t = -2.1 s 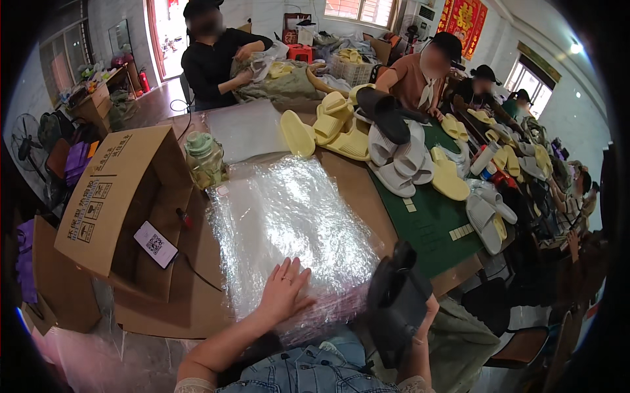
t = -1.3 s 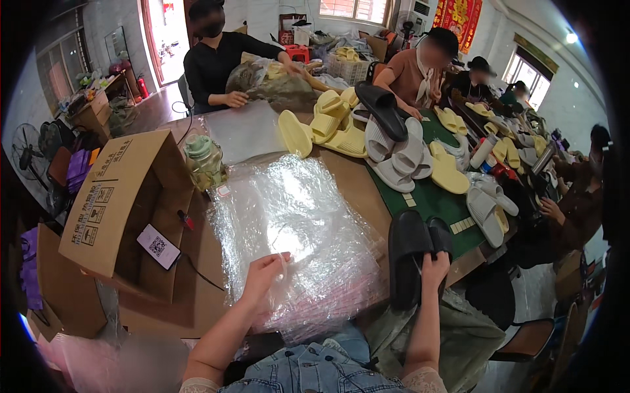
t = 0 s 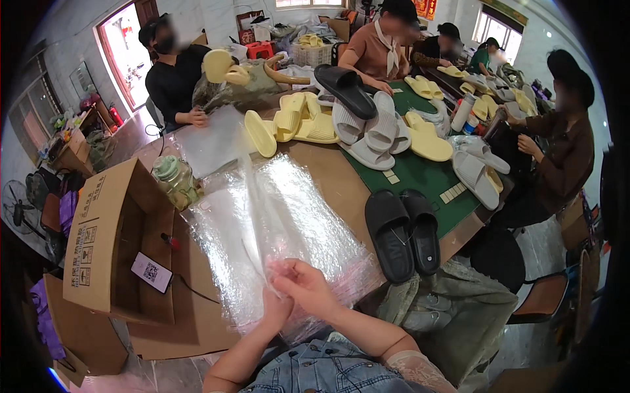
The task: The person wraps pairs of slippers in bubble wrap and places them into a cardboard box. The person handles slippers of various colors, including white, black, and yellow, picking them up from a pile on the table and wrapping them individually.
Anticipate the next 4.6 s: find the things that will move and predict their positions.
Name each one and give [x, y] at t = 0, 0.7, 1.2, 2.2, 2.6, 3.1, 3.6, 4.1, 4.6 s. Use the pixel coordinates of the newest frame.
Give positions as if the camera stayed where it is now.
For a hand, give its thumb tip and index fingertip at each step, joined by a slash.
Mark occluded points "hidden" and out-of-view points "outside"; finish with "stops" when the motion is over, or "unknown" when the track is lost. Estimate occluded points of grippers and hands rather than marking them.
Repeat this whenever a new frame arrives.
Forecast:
pair of black slippers: [402, 234] [402, 234] [402, 234] [399, 233] [403, 230] [385, 265] [342, 282] [289, 254] [283, 246]
stack of clear plastic bags: [276, 241] [240, 230] [248, 224] [273, 242] stops
clear plastic bag: hidden hidden hidden [278, 246] [278, 246] [271, 246] [264, 244] [277, 248] [275, 248]
left hand: [301, 285]/[286, 266] [236, 274]/[248, 249] [294, 317]/[309, 314] [290, 288]/[287, 268] [288, 270]/[287, 261] [275, 262]/[278, 252] [298, 278]/[300, 261] [307, 300]/[311, 279] [301, 312]/[295, 283]
right hand: [280, 279]/[273, 269] [311, 270]/[287, 279] [291, 238]/[283, 199] [400, 225]/[408, 216] [400, 225]/[419, 221] [403, 264]/[399, 248] [342, 292]/[354, 285] [292, 260]/[303, 257] [300, 290]/[300, 260]

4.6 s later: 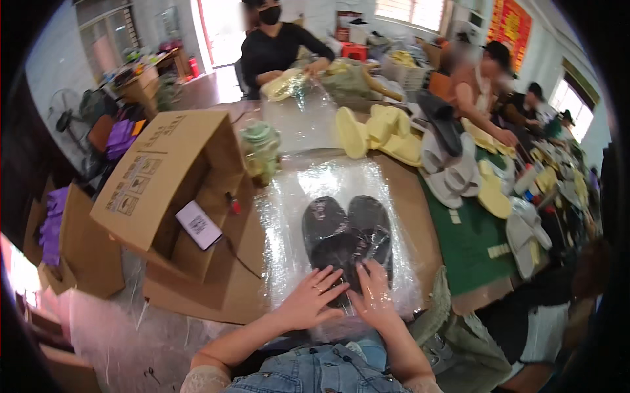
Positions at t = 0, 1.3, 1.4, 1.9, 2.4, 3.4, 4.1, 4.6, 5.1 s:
left hand: [340, 313]/[347, 284] [172, 214]/[170, 214] [172, 215]/[171, 216] [170, 196]/[168, 197] [258, 255]/[264, 259] [294, 312]/[292, 305] [232, 260]/[217, 253] stops
right hand: [347, 292]/[359, 264] [358, 257]/[358, 256] [358, 258]/[359, 257] [358, 257]/[359, 255] [359, 254]/[359, 254] stops

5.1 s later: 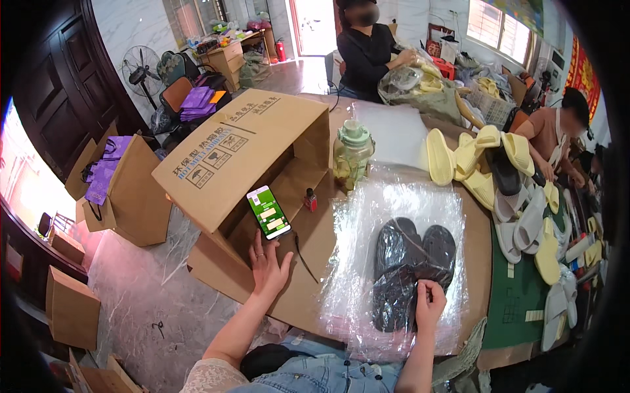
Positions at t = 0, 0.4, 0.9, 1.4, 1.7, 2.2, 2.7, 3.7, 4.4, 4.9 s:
pair of black slippers: [411, 271] [411, 271] [411, 271] [411, 271] [411, 271] [411, 271] [411, 271] [411, 271] [415, 271] [496, 366]
clear plastic bag: [406, 269] [405, 270] [406, 269] [406, 269] [406, 270] [406, 270] [406, 269] [406, 269] [412, 270] [489, 370]
left hand: [289, 256]/[275, 244] [283, 223]/[265, 208] [277, 202]/[257, 188] [282, 207]/[260, 190] [302, 259]/[287, 234] [289, 251]/[275, 230] [301, 249]/[291, 231] [385, 296]/[387, 262] [383, 293]/[383, 259] [373, 288]/[375, 266]
right hand: [421, 285]/[420, 285] [421, 284]/[420, 284] [420, 284]/[420, 284] [419, 285]/[420, 284] [418, 285]/[419, 284] [418, 284]/[419, 283] [419, 284]/[419, 283] [420, 288]/[422, 286] [418, 268]/[425, 275] [480, 376]/[483, 375]

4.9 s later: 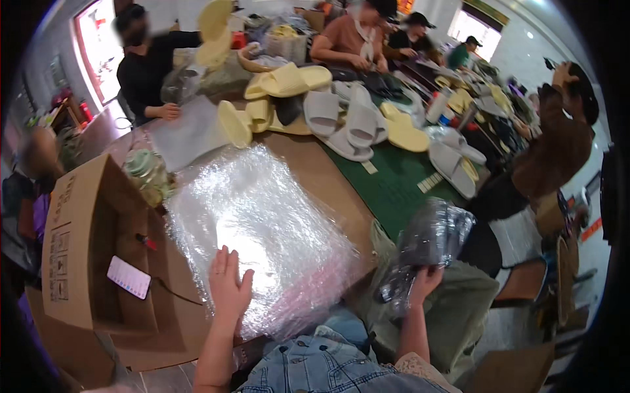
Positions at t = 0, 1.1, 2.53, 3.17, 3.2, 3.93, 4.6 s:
pair of light grey slippers: [345, 122] [345, 122] [370, 182] [370, 205] [369, 206] [373, 219] [396, 216]
left hand: [249, 272]/[235, 254] [251, 274]/[236, 256] [252, 273]/[239, 256] [251, 271]/[239, 254] [251, 271]/[239, 255] [249, 272]/[238, 254] [290, 285]/[285, 267]
right hand: [423, 263]/[426, 261] [371, 175]/[374, 165] [369, 180]/[371, 171] [376, 208]/[388, 209] [375, 206]/[387, 208] [374, 208]/[386, 214] [409, 219]/[411, 214]

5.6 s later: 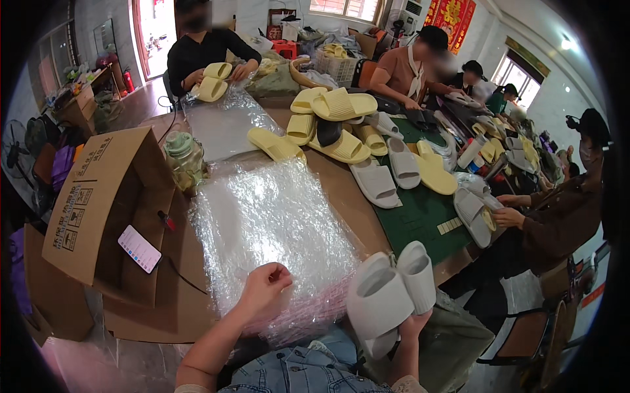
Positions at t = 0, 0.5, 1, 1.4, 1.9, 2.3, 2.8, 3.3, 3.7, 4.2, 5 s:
pair of light grey slippers: [390, 297] [342, 311] [297, 253] [290, 248] [290, 250] [293, 249] [447, 310] hidden hidden hidden hidden
clear plastic bag: [276, 246] [276, 242] [283, 249] [285, 248] [286, 250] [290, 251] [443, 315] hidden hidden hidden hidden
pair of light grey slippers: [476, 208] [476, 208] [476, 208] [476, 208] [476, 208] [476, 208] [476, 208] [476, 208] [422, 244] [377, 260] [290, 261]
left hand: [291, 281]/[286, 277] [304, 287]/[303, 283] [312, 317]/[315, 310] [277, 289]/[271, 274] [260, 264]/[246, 242] [257, 262]/[243, 239] [246, 261]/[239, 243] [255, 262]/[246, 246] [260, 258]/[250, 245] [263, 257]/[252, 242] [258, 260]/[251, 248]
right hand: [400, 301]/[415, 285] [346, 314]/[345, 295] [293, 252]/[309, 259] [295, 292]/[303, 267] [299, 256]/[312, 253] [294, 247]/[307, 251] [442, 326]/[442, 326] [442, 309]/[450, 305] [442, 231]/[448, 221] [426, 233]/[433, 228] [326, 254]/[329, 240]

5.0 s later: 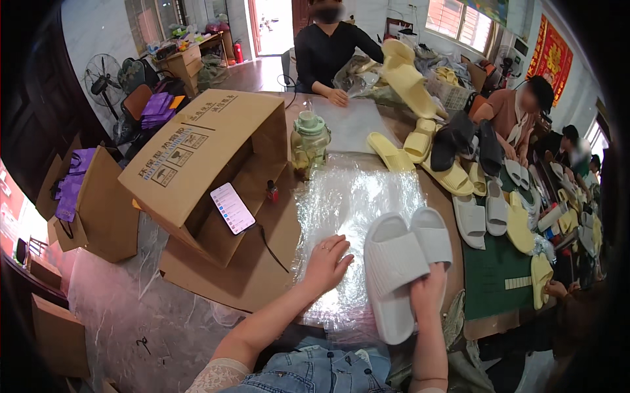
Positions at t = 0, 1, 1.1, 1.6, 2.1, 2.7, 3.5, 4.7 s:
pair of light grey slippers: [406, 267] [410, 269] [409, 268] [409, 267] [408, 268] [406, 267] [404, 266] [392, 267]
left hand: [349, 257]/[347, 245] [338, 258]/[340, 247] [338, 258]/[340, 247] [338, 258]/[339, 246] [338, 257]/[341, 247] [417, 355]/[440, 383] [441, 374]/outside [213, 305]/[217, 308]
right hand: [415, 272]/[422, 260] [386, 269]/[393, 265] [385, 268]/[393, 265] [385, 268]/[392, 264] [385, 268]/[393, 265] [388, 270]/[396, 263] [388, 271]/[396, 265] [398, 269]/[404, 262]

